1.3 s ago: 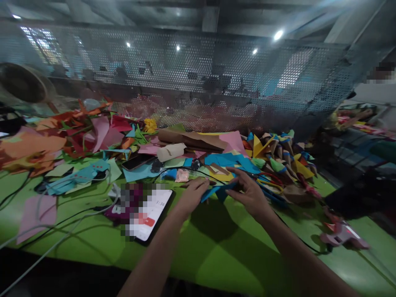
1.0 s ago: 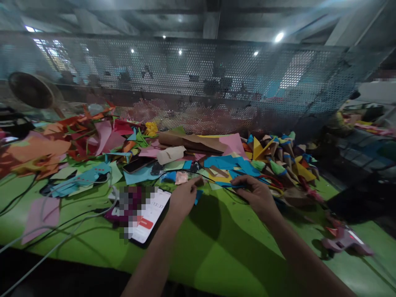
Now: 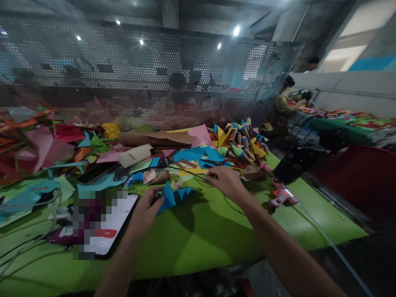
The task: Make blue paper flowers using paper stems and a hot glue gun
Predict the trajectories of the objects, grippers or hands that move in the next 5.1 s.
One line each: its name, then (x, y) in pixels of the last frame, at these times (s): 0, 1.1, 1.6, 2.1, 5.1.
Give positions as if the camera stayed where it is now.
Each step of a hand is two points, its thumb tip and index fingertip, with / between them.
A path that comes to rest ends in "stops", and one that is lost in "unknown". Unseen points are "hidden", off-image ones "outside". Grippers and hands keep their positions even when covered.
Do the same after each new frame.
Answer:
blue folded paper triangle: (167, 198) (174, 218) (177, 217) (178, 216) (175, 206)
wooden pencil: hidden (204, 186) (189, 204) (197, 211) hidden
left hand: (166, 194)/(166, 189) (166, 226)/(171, 212) (163, 228)/(171, 219) (171, 219)/(175, 206) (161, 173)/(164, 161)
right hand: (206, 178)/(207, 180) (221, 194)/(215, 192) (183, 217)/(180, 208) (187, 214)/(183, 213) unknown

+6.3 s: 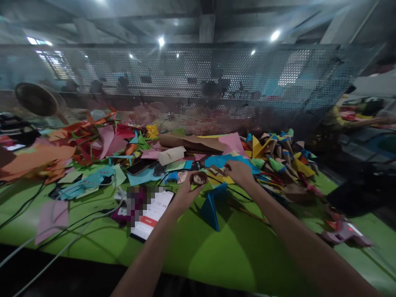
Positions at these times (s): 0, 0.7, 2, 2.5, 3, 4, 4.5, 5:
small brown paper cone: (198, 179) (200, 179) (202, 182) (205, 185) (202, 184) (185, 177) (182, 177) hidden
left hand: (203, 186)/(202, 175) (203, 189)/(203, 179) (205, 194)/(208, 181) (206, 196)/(206, 189) (208, 192)/(206, 185) (188, 182)/(185, 168) (186, 181)/(184, 173) (209, 235)/(216, 223)
right hand: (225, 169)/(224, 169) (206, 184)/(201, 182) (207, 182)/(204, 186) (209, 185)/(205, 186) (208, 182)/(203, 183) (182, 153)/(182, 148) (222, 178)/(220, 176) (259, 220)/(253, 219)

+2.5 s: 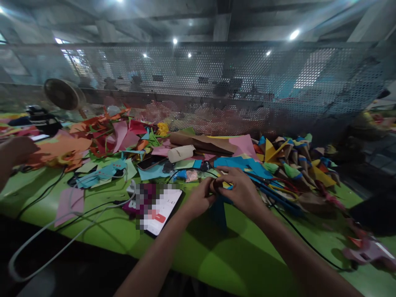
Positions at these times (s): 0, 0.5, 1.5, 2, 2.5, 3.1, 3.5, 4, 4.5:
wooden pencil: (260, 220) (260, 220) (260, 220) (260, 220) (258, 221) (233, 230) (231, 230) (225, 232) (226, 230)
small brown paper cone: (215, 186) (212, 184) (194, 176) (191, 176) hidden hidden hidden hidden hidden
left hand: (216, 197)/(216, 190) (218, 193)/(216, 185) (198, 181)/(194, 167) (196, 180)/(194, 171) (217, 237)/(225, 225) (209, 231)/(219, 217) (207, 229)/(220, 228) (209, 230)/(221, 229) (210, 235)/(223, 231)
right hand: (220, 186)/(215, 187) (219, 183)/(213, 184) (192, 151)/(192, 146) (234, 180)/(231, 177) (271, 227)/(263, 225) (243, 235)/(236, 232) (235, 234)/(229, 232) (231, 243)/(229, 242) (231, 236)/(230, 238)

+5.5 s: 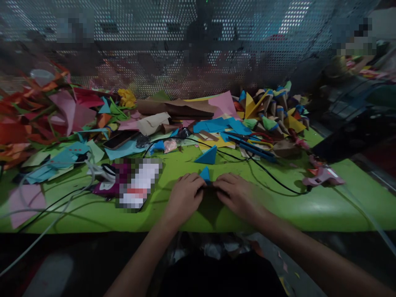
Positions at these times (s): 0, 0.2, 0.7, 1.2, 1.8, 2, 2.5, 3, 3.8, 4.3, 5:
left hand: (202, 189)/(206, 190) (200, 189)/(205, 190) (198, 197)/(206, 190) (197, 200)/(206, 191) (196, 193)/(205, 186) (197, 190)/(206, 184) (192, 191)/(201, 183) (196, 190)/(203, 180) (197, 187)/(203, 176) (201, 182)/(203, 169) (204, 184)/(204, 169)
right hand: (218, 189)/(211, 188) (218, 188)/(213, 189) (214, 188)/(211, 190) (215, 190)/(211, 189) (217, 188)/(209, 180) (216, 190)/(208, 185) (215, 191)/(208, 183) (213, 190)/(208, 178) (212, 186)/(208, 172) (211, 182)/(207, 169) (212, 186)/(207, 171)

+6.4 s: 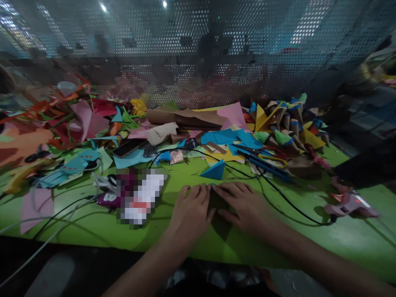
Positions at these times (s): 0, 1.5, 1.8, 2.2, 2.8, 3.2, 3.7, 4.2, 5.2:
wooden pencil: hidden hidden hidden hidden hidden hidden (222, 188) (229, 205) (232, 207)
left hand: (212, 201)/(211, 185) (211, 199)/(210, 185) (210, 198)/(210, 186) (210, 197)/(210, 184) (199, 199)/(205, 180) (205, 191)/(209, 171) (199, 184)/(205, 183) (205, 178)/(204, 191) (206, 177)/(205, 183)
right hand: (219, 205)/(213, 186) (220, 203)/(213, 185) (220, 203)/(213, 185) (220, 201)/(212, 184) (226, 195)/(218, 178) (229, 192)/(220, 186) (235, 191)/(225, 191) (229, 196)/(221, 183) (226, 195)/(224, 194)

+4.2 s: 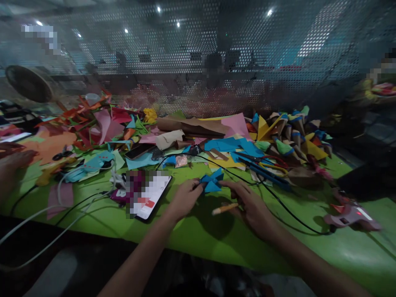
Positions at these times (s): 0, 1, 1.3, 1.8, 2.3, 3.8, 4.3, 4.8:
blue folded paper triangle: (211, 186) (213, 187) (200, 167) (198, 164) stops
blue folded paper triangle: (217, 175) (217, 175) (217, 175) (213, 175) (216, 175) (226, 193) (220, 188) (212, 182)
wooden pencil: (227, 208) (231, 211) (233, 204) (218, 197) (233, 177) (236, 175) (231, 178) (233, 176)
left hand: (206, 182)/(205, 194) (207, 181)/(207, 187) (196, 168)/(195, 174) (204, 180)/(203, 178) (207, 184)/(205, 184) (213, 183)/(213, 178) (211, 182)/(208, 175) (205, 185)/(211, 184)
right hand: (228, 200)/(221, 187) (225, 199)/(223, 198) (228, 193)/(217, 189) (227, 188)/(213, 182) (228, 182)/(224, 171) (232, 188)/(229, 185) (225, 188)/(226, 182) (227, 185)/(226, 181)

